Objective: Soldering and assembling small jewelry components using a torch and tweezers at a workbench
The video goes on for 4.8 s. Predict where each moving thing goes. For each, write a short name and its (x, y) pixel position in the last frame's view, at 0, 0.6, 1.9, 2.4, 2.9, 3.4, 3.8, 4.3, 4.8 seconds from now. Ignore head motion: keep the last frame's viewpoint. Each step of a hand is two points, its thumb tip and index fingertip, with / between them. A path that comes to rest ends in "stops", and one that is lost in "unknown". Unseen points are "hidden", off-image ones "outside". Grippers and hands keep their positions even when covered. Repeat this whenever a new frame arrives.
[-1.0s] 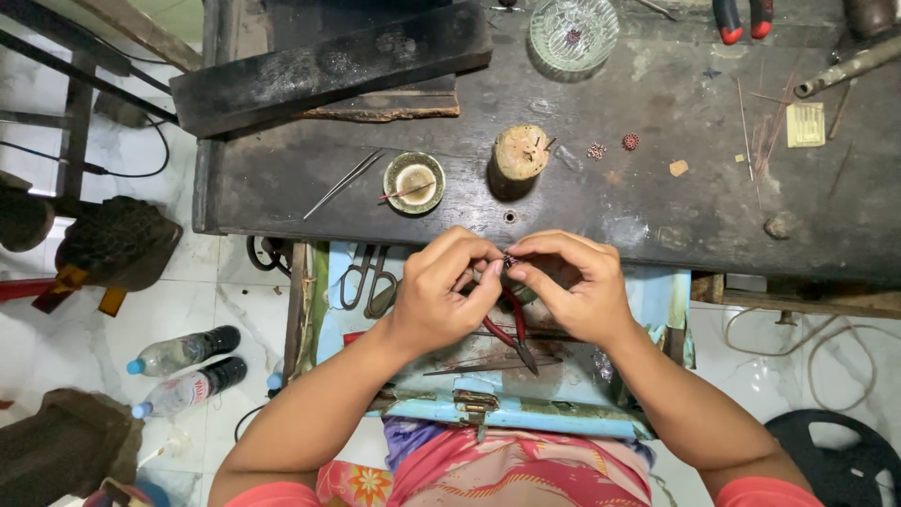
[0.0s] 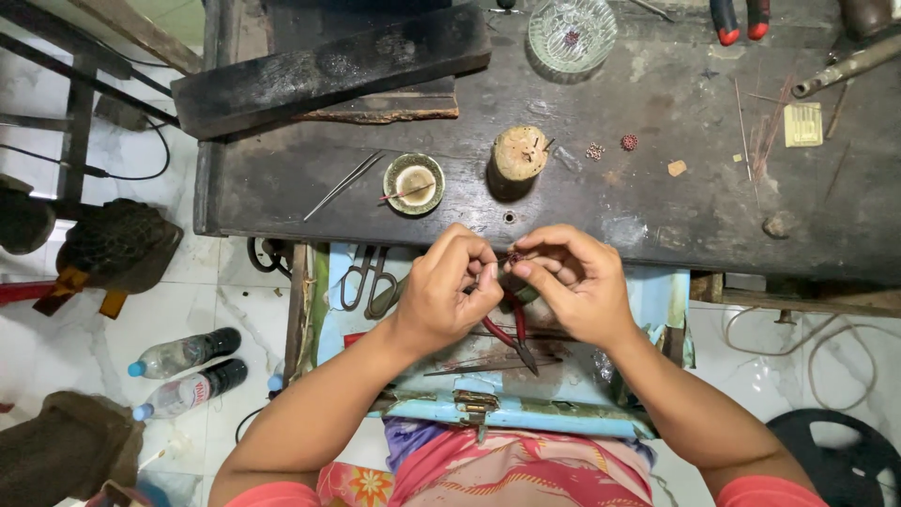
left hand: (492, 264)/(489, 264) (493, 264)/(497, 263) (490, 260)/(495, 258) (486, 243)/(486, 240) (497, 260)/(498, 255) (497, 265)/(496, 266) (501, 270)/(497, 272) (493, 268)/(497, 269) (497, 281)/(503, 276)
right hand: (517, 262)/(520, 245) (510, 262)/(509, 258) (524, 247)/(520, 239) (515, 249)/(518, 238) (510, 260)/(514, 250) (508, 266)/(510, 261) (511, 270)/(513, 265) (513, 263)/(512, 255) (509, 273)/(507, 274)

